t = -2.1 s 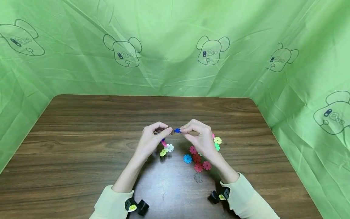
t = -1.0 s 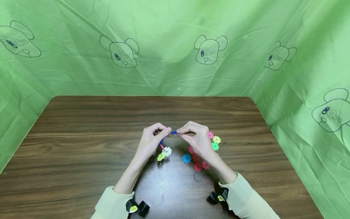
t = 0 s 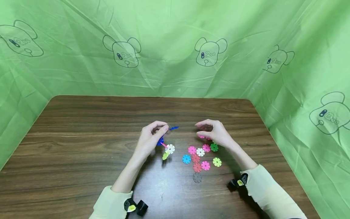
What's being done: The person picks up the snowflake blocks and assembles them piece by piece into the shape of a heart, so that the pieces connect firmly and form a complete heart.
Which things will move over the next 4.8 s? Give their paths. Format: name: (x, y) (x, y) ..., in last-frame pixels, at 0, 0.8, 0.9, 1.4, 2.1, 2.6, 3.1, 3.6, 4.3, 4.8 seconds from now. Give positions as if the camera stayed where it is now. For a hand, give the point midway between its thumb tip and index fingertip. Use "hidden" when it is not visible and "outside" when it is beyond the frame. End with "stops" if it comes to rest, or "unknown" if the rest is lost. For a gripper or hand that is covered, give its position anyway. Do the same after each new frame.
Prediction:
pink snowflake block: (202, 137) (201, 135) (202, 134) (199, 130) (185, 124) (183, 126) (182, 128) (181, 128) (178, 126) (176, 126)
right hand: (196, 130) (200, 136) (200, 136) (197, 131) (184, 123) (182, 126) (181, 128) (181, 127) (180, 124) (179, 123)

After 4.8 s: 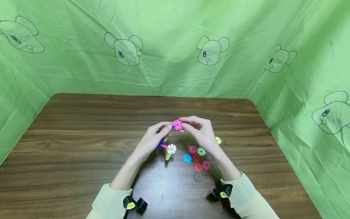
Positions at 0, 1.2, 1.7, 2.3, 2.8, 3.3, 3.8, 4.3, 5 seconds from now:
pink snowflake block: (192, 149) (192, 149) (193, 149) (193, 140) (191, 127) (188, 125) stops
right hand: (180, 123) (192, 148) (191, 151) (191, 139) (189, 125) (187, 123) (187, 125) stops

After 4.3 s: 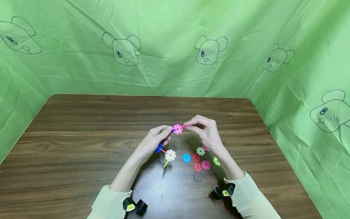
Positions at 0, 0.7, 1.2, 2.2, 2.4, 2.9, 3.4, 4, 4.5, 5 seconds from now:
white snowflake block: (200, 151) (200, 151) (200, 151) (200, 151) (200, 151) (199, 150) (198, 145) (193, 124) (192, 124) (190, 124)
right hand: (184, 127) (183, 126) (188, 123) (199, 144) (197, 150) (198, 152) (197, 144) (193, 122) stops

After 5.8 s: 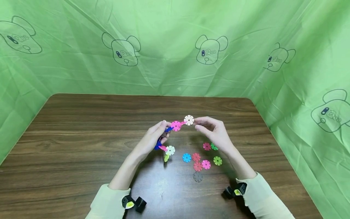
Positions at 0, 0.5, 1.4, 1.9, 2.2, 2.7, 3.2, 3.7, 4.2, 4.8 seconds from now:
light blue snowflake block: (186, 158) (186, 158) (187, 158) (186, 153) (189, 140) (197, 123) (199, 119) (197, 122) (196, 122) (194, 121)
left hand: (169, 126) (164, 122) (163, 122) (163, 122) (163, 122) (164, 122) (167, 125) (168, 127) (170, 129) (173, 132)
right hand: (194, 125) (186, 146) (184, 161) (183, 154) (188, 141) (196, 121) (200, 118) (198, 122) (197, 121) (194, 120)

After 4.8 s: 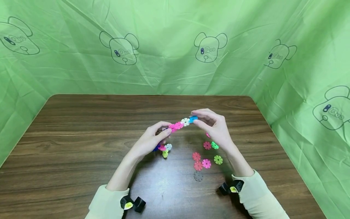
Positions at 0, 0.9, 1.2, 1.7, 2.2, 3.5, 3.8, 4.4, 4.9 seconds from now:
multicolored snowflake block chain: (158, 147) (162, 137) (164, 138) (161, 153) stops

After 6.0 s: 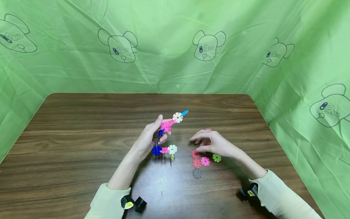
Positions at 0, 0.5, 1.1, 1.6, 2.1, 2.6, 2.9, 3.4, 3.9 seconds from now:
multicolored snowflake block chain: (157, 148) (157, 148) (156, 147) (158, 132) (159, 133) (159, 134) (159, 133) (151, 154) (153, 157)
pink snowflake block: (166, 127) (166, 127) (164, 125) (165, 128) (166, 129) (166, 130) (165, 129) (165, 132) (169, 137)
white snowflake block: (178, 117) (178, 118) (177, 118) (180, 123) (180, 125) (181, 126) (180, 124) (176, 122) (181, 129)
light blue snowflake block: (185, 113) (185, 113) (184, 114) (186, 120) (188, 122) (188, 123) (187, 121) (183, 119) hidden
red snowflake block: (195, 155) (195, 155) (194, 146) (199, 119) (197, 117) (194, 118) (193, 117) (188, 116) hidden
left hand: (166, 122) (167, 120) (171, 122) (174, 126) (176, 128) (176, 129) (175, 128) (171, 124) (175, 128)
right hand: (192, 147) (193, 156) (193, 147) (199, 119) (198, 117) (195, 119) (194, 118) (191, 118) (179, 132)

